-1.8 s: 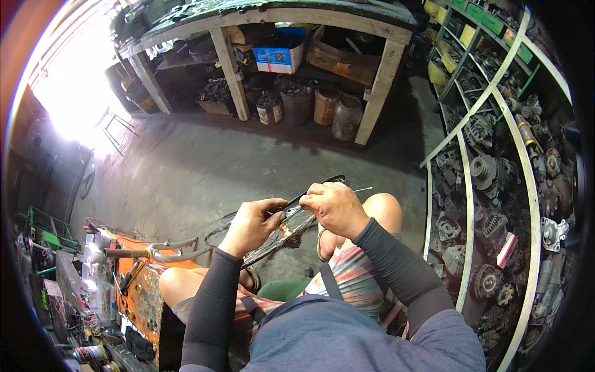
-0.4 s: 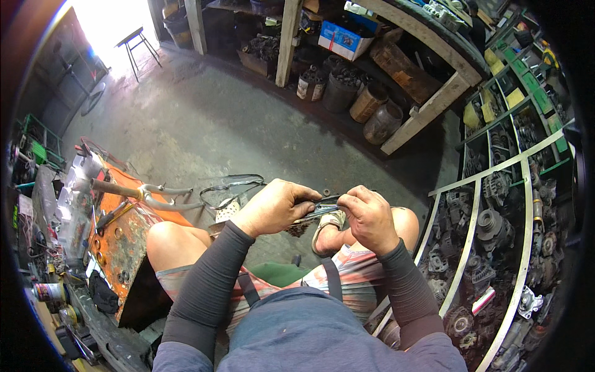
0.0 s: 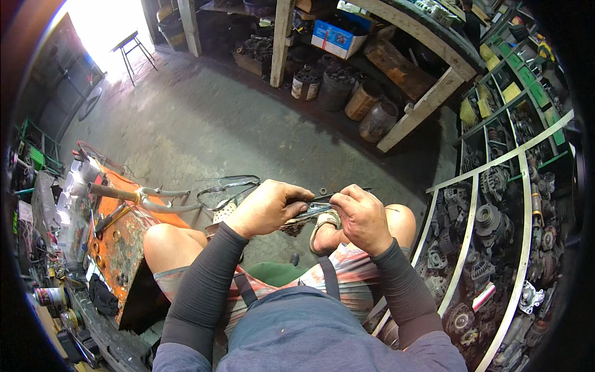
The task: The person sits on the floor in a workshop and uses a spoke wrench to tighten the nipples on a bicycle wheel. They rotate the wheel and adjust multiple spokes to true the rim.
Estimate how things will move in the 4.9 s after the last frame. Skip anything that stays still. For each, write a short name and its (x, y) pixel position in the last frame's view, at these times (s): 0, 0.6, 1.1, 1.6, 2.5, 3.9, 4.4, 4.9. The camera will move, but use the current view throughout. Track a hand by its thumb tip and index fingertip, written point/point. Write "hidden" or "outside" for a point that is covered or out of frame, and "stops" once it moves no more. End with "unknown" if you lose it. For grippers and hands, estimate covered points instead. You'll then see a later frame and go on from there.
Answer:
bicycle wheel: (299, 216) (302, 214) (301, 212) (303, 213) (302, 215) (297, 214) (299, 207) (299, 203)
worn rim tape strip: hidden hidden hidden hidden hidden hidden (277, 197) (232, 187)
thin metal spoke: (344, 193) (363, 201) (365, 201) (365, 203) (367, 204) hidden hidden (380, 198)
left hand: (305, 206)/(311, 196) (302, 207)/(313, 189) (304, 205)/(314, 187) (305, 207)/(313, 197) (291, 209)/(294, 201) (291, 196)/(296, 186) (284, 205)/(286, 166) (198, 152)/(200, 156)
right hand: (334, 207)/(333, 201) (327, 205)/(326, 200) (335, 203)/(335, 200) (324, 204)/(325, 200) (326, 204)/(328, 201) (331, 203)/(335, 182) (327, 198)/(330, 180) (331, 185)/(332, 170)

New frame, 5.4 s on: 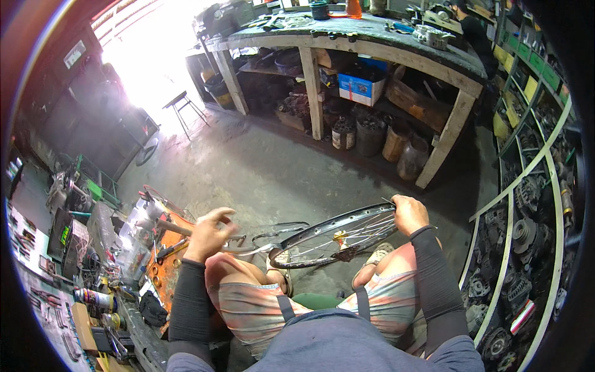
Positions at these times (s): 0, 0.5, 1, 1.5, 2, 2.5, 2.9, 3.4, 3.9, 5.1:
bicycle wheel: (339, 237) (356, 242) (366, 230) (368, 231) (377, 226) (399, 177) (387, 182) (345, 227) (329, 238) (326, 240)
worn rim tape strip: (246, 247) (299, 277) (246, 238) (255, 240) (304, 232) (206, 226) (293, 195) (320, 215) stops
left hand: (230, 226)/(226, 215) (293, 296)/(292, 289) (208, 236)/(214, 244) (215, 231)/(196, 201) (294, 237)/(291, 238) (193, 189)/(194, 188) (276, 204)/(274, 186) (308, 240)/(308, 229) (290, 241)/(287, 237) (356, 217)/(360, 213)
right hand: (398, 207)/(394, 203) (349, 253)/(346, 245) (383, 217)/(379, 206) (392, 215)/(387, 197) (383, 209)/(384, 208) (468, 154)/(471, 143) (456, 161)/(455, 145) (404, 195)/(404, 182) (383, 202)/(383, 197) (342, 225)/(343, 224)

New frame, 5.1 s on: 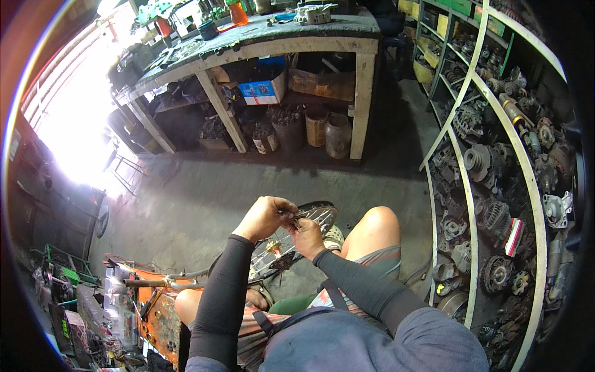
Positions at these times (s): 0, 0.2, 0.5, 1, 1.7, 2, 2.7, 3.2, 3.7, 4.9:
bicycle wheel: (275, 245) (273, 244) (272, 242) (274, 245) (272, 247) (275, 249) (269, 249) (262, 257) (270, 253) (268, 247)
left hand: (292, 213)/(295, 208) (274, 186)/(277, 179) (205, 166)/(205, 151) (274, 229)/(274, 217) (250, 227)/(244, 221) (260, 245)/(262, 235) (224, 234)/(216, 227) (235, 260)/(234, 250) (239, 257)/(239, 246) (242, 247)/(244, 240)
right hand: (287, 224)/(288, 223) (278, 236)/(281, 233) (270, 246)/(268, 240) (276, 230)/(276, 228) (263, 248)/(263, 246) (265, 247)/(260, 245) (257, 253)/(267, 245) (251, 268)/(251, 265) (253, 258)/(252, 255) (256, 247)/(257, 249)

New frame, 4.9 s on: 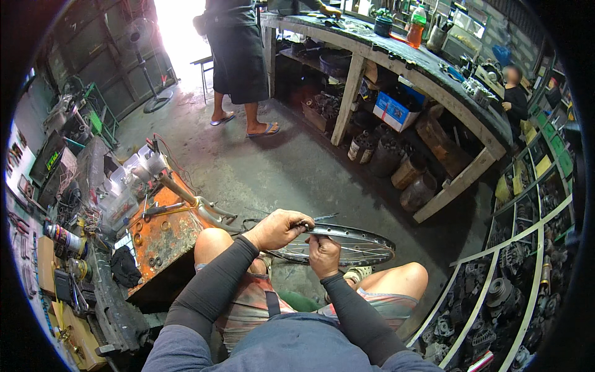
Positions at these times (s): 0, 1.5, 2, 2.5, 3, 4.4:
bicycle wheel: (324, 244) (314, 245) (315, 245) (321, 239) (327, 232) (318, 238)
thin metal spoke: hidden (117, 233) (121, 255) (123, 266) stops
left hand: (305, 228)/(310, 224) (126, 244)/(123, 243) (124, 263)/(118, 261) (265, 242)/(261, 214) (311, 231)/(309, 217) (117, 252)/(112, 249)
right hand: (311, 235)/(309, 237) (324, 223)/(319, 233) (325, 222)/(318, 236) (355, 215)/(340, 227) (326, 228)/(321, 224) (318, 233)/(318, 232)

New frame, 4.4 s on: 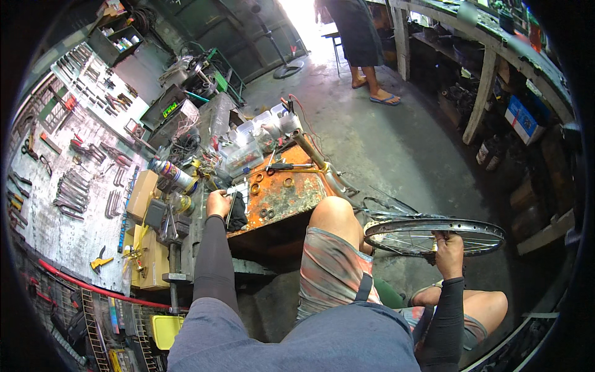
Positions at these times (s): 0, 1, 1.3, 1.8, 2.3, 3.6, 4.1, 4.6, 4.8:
bicycle wheel: (434, 237) (439, 236) (440, 236) (444, 237) (440, 225) (440, 234) stops
thin metal spoke: hidden hidden hidden hidden hidden (501, 250) (503, 238) (494, 242) (491, 243)
left hand: (228, 196)/(224, 192) (427, 227)/(432, 207) (425, 227)/(431, 203) (428, 231)/(433, 212) (417, 203)/(428, 191) (429, 235)/(440, 215) (436, 228)/(441, 213) stops
right hand: (436, 231)/(436, 231) (427, 230)/(426, 223) (427, 230)/(425, 224) (425, 233)/(424, 232) (452, 227)/(450, 225) (471, 243)/(471, 236) (473, 240)/(473, 234) (470, 236)/(468, 231) (469, 239)/(468, 229)

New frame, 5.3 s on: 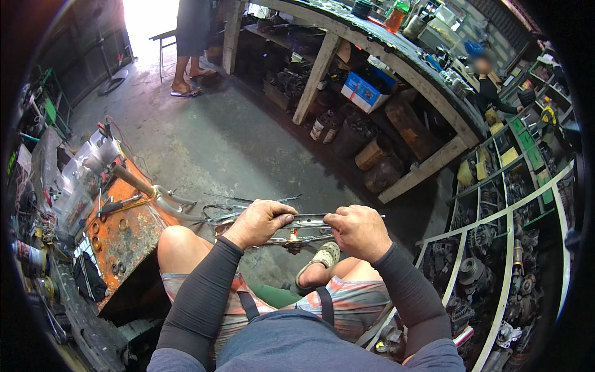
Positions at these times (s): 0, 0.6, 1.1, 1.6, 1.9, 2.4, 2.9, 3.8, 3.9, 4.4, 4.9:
bicycle wheel: (294, 229) (294, 227) (294, 224) (295, 226) (295, 225) (294, 223) (299, 222) (312, 216) (316, 213) (311, 214) (308, 221)
worn rim tape strip: hidden hidden hidden hidden hidden hidden (291, 210) (215, 212) (186, 214) (120, 312) hidden
thin metal spoke: (361, 217) (354, 225) (358, 221) (355, 223) (348, 228) (353, 217) (353, 212) (342, 183) (354, 179) (361, 176) (356, 171)
left hand: (291, 217)/(294, 212) (288, 215)/(294, 208) (287, 214)/(293, 204) (288, 216)/(294, 208) (286, 215)/(292, 206) (285, 214)/(291, 205) (282, 216)/(289, 209) (183, 176)/(185, 176) (127, 164)/(133, 170) (104, 260)/(102, 252) (183, 316)/(179, 308)
right hand: (334, 228)/(328, 220) (329, 230)/(325, 222) (334, 226)/(331, 219) (330, 229)/(325, 220) (325, 232)/(323, 222) (327, 225)/(324, 218) (328, 219)/(326, 211) (348, 199)/(351, 189) (357, 198)/(362, 189) (362, 196)/(366, 187) (360, 194)/(361, 183)

